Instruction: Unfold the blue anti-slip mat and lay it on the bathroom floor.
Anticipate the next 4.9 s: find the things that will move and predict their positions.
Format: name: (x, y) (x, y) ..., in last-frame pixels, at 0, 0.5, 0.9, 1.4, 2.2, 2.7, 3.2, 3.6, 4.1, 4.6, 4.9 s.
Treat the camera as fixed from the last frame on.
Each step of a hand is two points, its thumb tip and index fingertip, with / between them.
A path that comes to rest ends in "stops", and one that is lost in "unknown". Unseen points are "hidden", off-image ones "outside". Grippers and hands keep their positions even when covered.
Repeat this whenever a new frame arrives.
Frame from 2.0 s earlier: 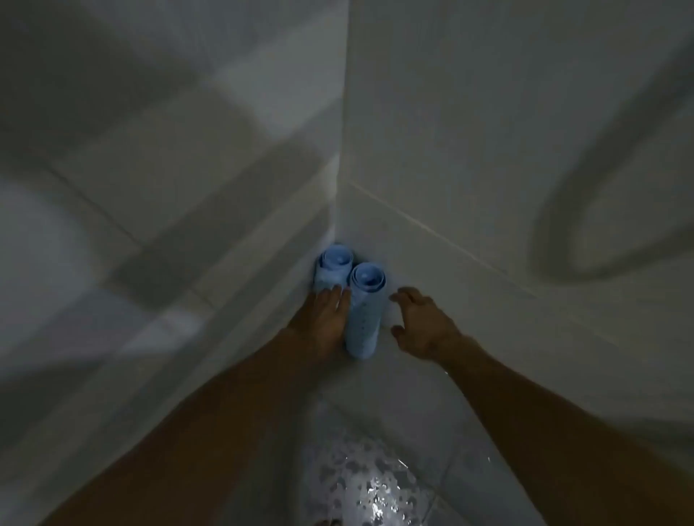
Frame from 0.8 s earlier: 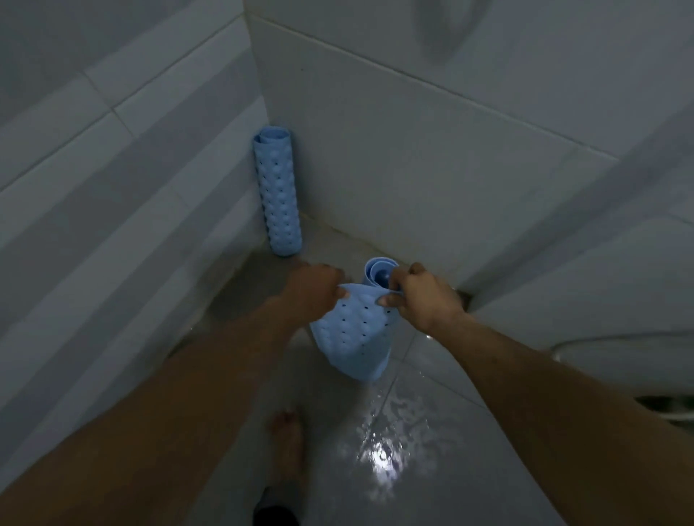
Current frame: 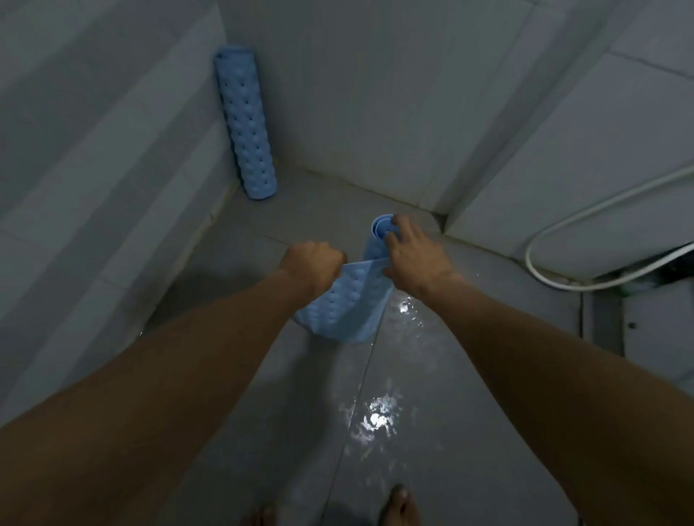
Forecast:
blue anti-slip mat: (352, 297) (327, 282) (326, 291) (313, 291) (388, 336) (378, 358) (381, 357) (391, 332) stops
left hand: (336, 262)/(334, 262) (283, 232)/(282, 226) (282, 226)/(281, 220) (258, 230)/(251, 213) (325, 250)/(310, 233) (340, 278)/(333, 268) (356, 286)/(346, 266) (375, 307)/(358, 282) (390, 290)/(376, 265) (379, 300)/(369, 275) (362, 302)/(360, 281)
right hand: (386, 267)/(389, 234) (376, 260)/(384, 224) (377, 275)/(381, 230) (403, 283)/(398, 255) (448, 304)/(473, 291) (430, 320)/(454, 316) (439, 314)/(453, 301) (438, 328)/(451, 311) (448, 313)/(462, 299) (445, 313)/(459, 299) (415, 312)/(427, 295)

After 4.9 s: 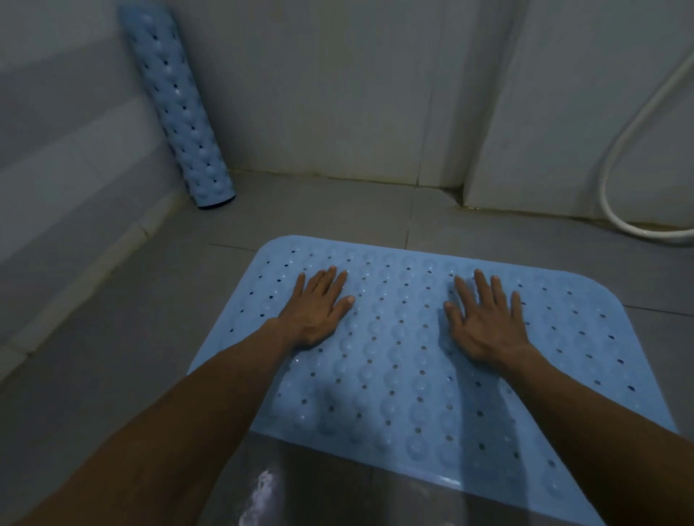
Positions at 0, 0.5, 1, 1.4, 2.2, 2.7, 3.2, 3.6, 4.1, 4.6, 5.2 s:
left hand: (352, 295)/(346, 266) (325, 254)/(318, 231) (326, 256)/(328, 236) (327, 265)/(329, 246) (326, 264)/(322, 244) (327, 267)/(325, 245) (366, 267)/(353, 244) (479, 290)/(461, 263) (488, 292)/(473, 265) (481, 295)/(467, 268) (482, 298)/(467, 269)
right hand: (449, 301)/(462, 274) (349, 256)/(364, 235) (358, 265)/(375, 246) (359, 268)/(377, 247) (359, 268)/(379, 247) (361, 267)/(380, 247) (415, 271)/(425, 252) (528, 296)/(534, 273) (538, 298)/(549, 276) stops

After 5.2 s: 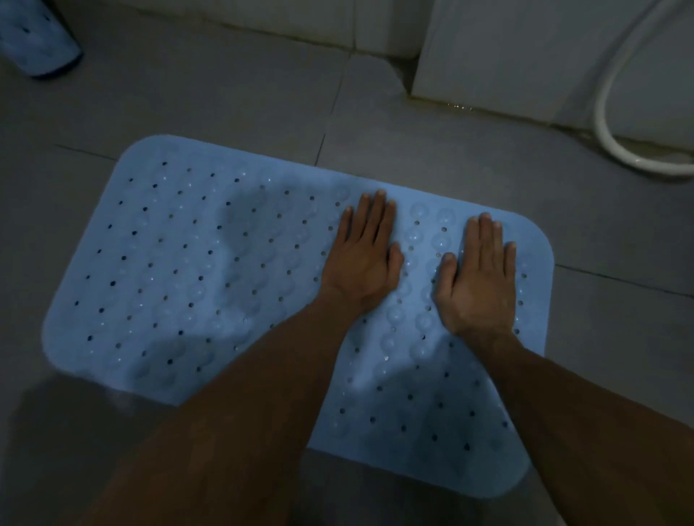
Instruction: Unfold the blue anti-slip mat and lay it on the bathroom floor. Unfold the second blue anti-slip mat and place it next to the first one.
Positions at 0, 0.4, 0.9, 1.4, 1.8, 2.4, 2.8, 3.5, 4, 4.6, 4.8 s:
left hand: (393, 246)/(385, 204) (379, 251)/(380, 214) (214, 315)/(210, 267) (274, 327)/(271, 282) (273, 328)/(273, 282) (280, 326)/(281, 281) (280, 329)/(280, 282) (264, 325)/(261, 274) outside outside outside
right hand: (451, 255)/(480, 220) (445, 253)/(474, 220) (307, 314)/(346, 275) (301, 337)/(345, 299) (302, 335)/(344, 298) (310, 331)/(350, 297) (307, 332)/(350, 298) (302, 333)/(347, 292) (106, 206)/(182, 121) outside outside

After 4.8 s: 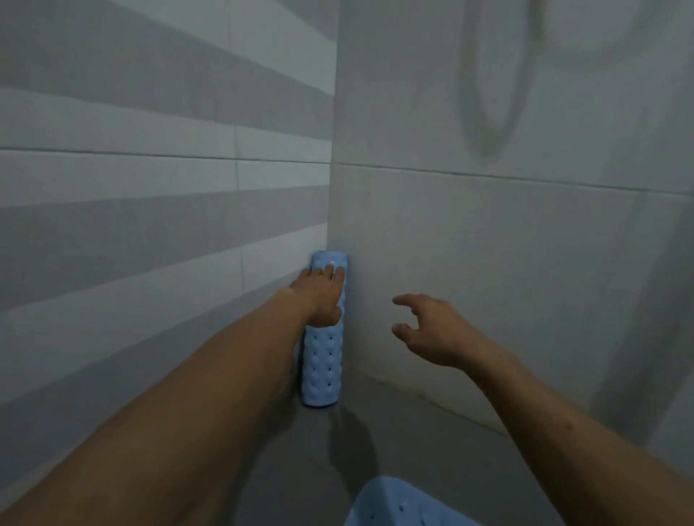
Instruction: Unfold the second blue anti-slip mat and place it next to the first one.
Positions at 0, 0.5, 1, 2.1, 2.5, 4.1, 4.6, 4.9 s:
blue anti-slip mat: (324, 331) (324, 331) (325, 332) (458, 510) outside outside outside outside
left hand: (340, 306)/(339, 263) (325, 277)/(321, 244) (323, 275)/(326, 263) (501, 378)/(461, 363) (470, 400)/(422, 381) outside outside outside
right hand: (393, 325)/(395, 296) (348, 274)/(347, 243) (341, 281)/(346, 261) (625, 468)/(607, 413) outside/(682, 429) unknown

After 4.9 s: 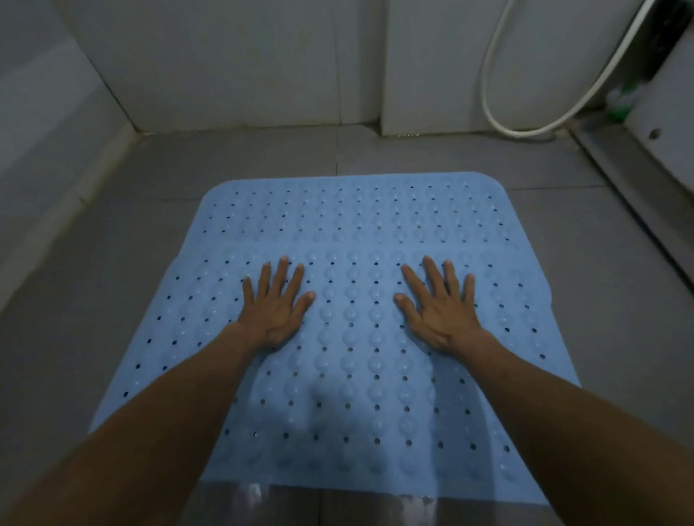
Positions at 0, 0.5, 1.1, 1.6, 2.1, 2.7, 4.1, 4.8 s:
blue anti-slip mat: (352, 358) (346, 409) (342, 461) (337, 492) (326, 495) (325, 483) (358, 483) (358, 483)
left hand: (312, 289)/(300, 258) (304, 349)/(286, 312) (299, 397)/(285, 360) (298, 406)/(278, 359) (292, 410)/(273, 362) (288, 402)/(270, 356) (304, 403)/(286, 356) (229, 371)/(214, 335)
right hand: (395, 295)/(404, 263) (401, 338)/(413, 296) (405, 378)/(420, 343) (390, 401)/(402, 351) (382, 404)/(396, 353) (391, 399)/(428, 347) (411, 399)/(444, 352) (308, 379)/(329, 335)

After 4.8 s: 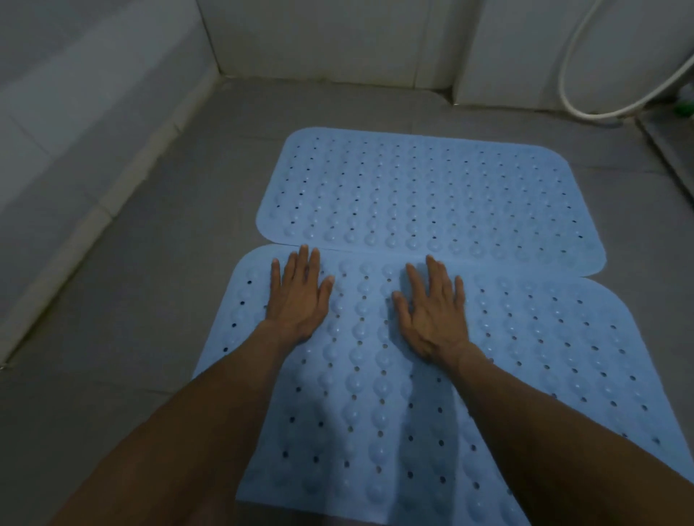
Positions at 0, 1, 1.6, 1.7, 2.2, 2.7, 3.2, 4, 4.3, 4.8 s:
left hand: (328, 278)/(313, 249) (319, 277)/(309, 253) (320, 277)/(311, 250) (320, 276)/(311, 251) (321, 275)/(310, 250) (322, 277)/(311, 251) (360, 277)/(345, 247) (488, 306)/(476, 276) stops
right hand: (397, 292)/(412, 262) (342, 284)/(360, 257) (343, 285)/(366, 255) (343, 284)/(365, 255) (343, 286)/(365, 254) (343, 284)/(364, 256) (412, 273)/(415, 247) (526, 308)/(536, 283) stops

